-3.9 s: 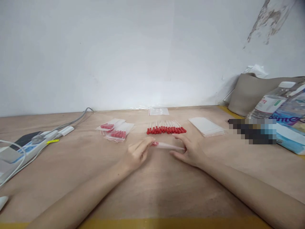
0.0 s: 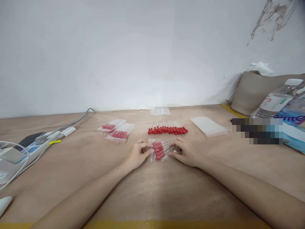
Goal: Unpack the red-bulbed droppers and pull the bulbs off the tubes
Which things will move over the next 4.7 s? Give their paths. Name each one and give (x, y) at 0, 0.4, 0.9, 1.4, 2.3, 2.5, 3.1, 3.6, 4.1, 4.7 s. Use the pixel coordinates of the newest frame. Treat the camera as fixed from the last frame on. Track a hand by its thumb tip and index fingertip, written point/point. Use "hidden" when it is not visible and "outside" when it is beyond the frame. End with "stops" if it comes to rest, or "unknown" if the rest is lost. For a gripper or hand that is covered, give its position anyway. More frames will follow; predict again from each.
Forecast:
left hand: (153, 150)/(154, 148) (160, 159)/(162, 149) (158, 157)/(164, 152) (164, 160)/(167, 153) (159, 162)/(166, 156) (161, 159)/(167, 153) (160, 152)/(158, 151) (159, 156)/(154, 153) (151, 148)/(149, 146) (160, 153)/(158, 147)
right hand: (170, 154)/(170, 149) (171, 152)/(172, 150) (173, 152)/(173, 148) (174, 150)/(175, 150) (175, 146)/(176, 148) (175, 146)/(177, 148) (178, 149)/(180, 151) (179, 148)/(178, 150) (180, 150)/(173, 150) (175, 153)/(171, 147)

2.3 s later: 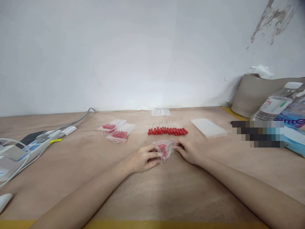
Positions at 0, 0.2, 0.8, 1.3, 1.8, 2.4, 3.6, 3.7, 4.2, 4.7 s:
bunch of red-bulbed droppers: hidden hidden hidden hidden hidden (154, 148) (143, 145) (145, 146) (146, 145) (131, 125)
left hand: (159, 162)/(166, 156) (160, 159)/(167, 153) (159, 152)/(158, 152) (158, 156)/(154, 153) (151, 148)/(149, 146) (160, 154)/(158, 148) (146, 147)/(145, 142) (148, 146)/(147, 142) (151, 147)/(150, 145) (132, 124)/(131, 123)
right hand: (175, 147)/(176, 149) (175, 147)/(177, 149) (178, 149)/(179, 151) (179, 149)/(178, 151) (180, 151)/(173, 151) (175, 154)/(171, 148) stops

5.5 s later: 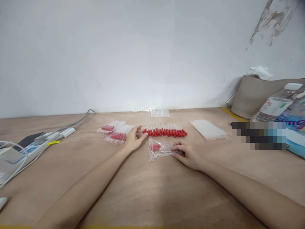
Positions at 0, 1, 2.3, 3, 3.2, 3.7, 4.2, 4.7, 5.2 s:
clear zip bag: (162, 149) (162, 150) (161, 149) (161, 147) (161, 148) (160, 150) (161, 152) (162, 153) (203, 125)
bunch of red-bulbed droppers: (161, 148) (158, 149) (149, 131) (145, 131) stops
left hand: (146, 134)/(142, 128) (152, 150)/(153, 150) (151, 131)/(154, 130) (152, 155)/(149, 158) (149, 154)/(146, 158) (149, 151)/(155, 147) (149, 157)/(156, 149) (149, 159)/(156, 150) (129, 140)/(125, 130)
right hand: (175, 155)/(170, 152) (172, 155)/(169, 141) (172, 154)/(169, 142) (176, 156)/(175, 152) (176, 153)/(175, 155) (177, 154)/(172, 153) (179, 156)/(179, 157) (172, 165)/(167, 148) (199, 122)/(196, 122)

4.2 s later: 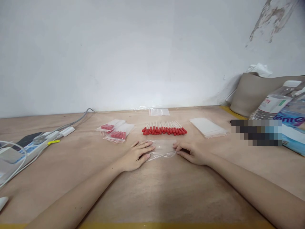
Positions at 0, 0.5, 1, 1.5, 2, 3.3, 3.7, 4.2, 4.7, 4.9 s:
clear zip bag: (162, 150) (162, 151) (203, 123) (208, 127) stops
clear zip bag: (120, 133) (120, 133) (120, 133) (120, 133) (141, 137) (165, 152) (169, 158) (163, 166) (160, 153) (163, 153)
left hand: (150, 155)/(156, 147) (150, 157)/(156, 148) (129, 139)/(125, 129) (124, 137)/(126, 132) (129, 125)/(133, 129) (156, 148)/(154, 151) (157, 154)/(156, 153) (154, 147)/(148, 150) (151, 149)/(153, 149) (152, 150)/(154, 148)
right hand: (179, 154)/(179, 155) (172, 162)/(167, 146) (199, 120)/(196, 120) (190, 127)/(192, 128) (173, 149)/(172, 134) (164, 146)/(157, 142) (154, 147)/(149, 150) (155, 149)/(153, 152) (162, 152)/(161, 147) (168, 158)/(166, 151)

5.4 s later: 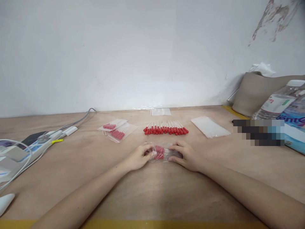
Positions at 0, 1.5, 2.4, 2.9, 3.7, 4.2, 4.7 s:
bunch of red-bulbed droppers: hidden (138, 138) (141, 128) stops
bunch of red-bulbed droppers: hidden (163, 152) (163, 152) (163, 152) (163, 152) (162, 154) (157, 153)
left hand: (157, 153)/(161, 150) (136, 138)/(135, 134) (143, 133)/(143, 129) (139, 130)/(139, 129) (151, 156)/(155, 150) (158, 160)/(164, 156) (155, 157)/(159, 153)
right hand: (170, 159)/(168, 151) (172, 155)/(169, 148) (172, 155)/(169, 149) (172, 155)/(169, 148) (173, 154)/(168, 150) (172, 153)/(167, 150) (173, 156)/(167, 147)

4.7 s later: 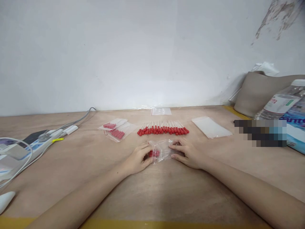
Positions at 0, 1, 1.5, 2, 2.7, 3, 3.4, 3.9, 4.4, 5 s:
clear zip bag: (163, 151) (162, 150) (162, 151) (162, 151) (162, 151) (164, 156) (167, 158) (204, 123) (211, 126) (211, 126)
clear zip bag: (113, 124) (113, 124) (113, 124) (113, 124) (113, 124) (113, 124) (113, 124) (114, 125) (120, 131) (162, 155)
bunch of red-bulbed droppers: (157, 153) (131, 120) (139, 129) (142, 127) (140, 130) stops
left hand: (155, 157)/(159, 153) (130, 123)/(130, 120) (143, 132)/(142, 126) (143, 127)/(144, 125) (149, 148)/(154, 139) (150, 165)/(160, 157) (141, 148)/(145, 139) (107, 130)/(109, 127) (109, 124)/(109, 123) (155, 144)/(153, 146)
right hand: (173, 156)/(167, 147) (174, 158)/(168, 146) (173, 158)/(168, 146) (174, 158)/(168, 146) (174, 159)/(167, 145) (177, 164)/(169, 149) (171, 153)/(173, 148) (208, 121)/(212, 120) (186, 132)/(185, 129) (169, 158)/(166, 149)

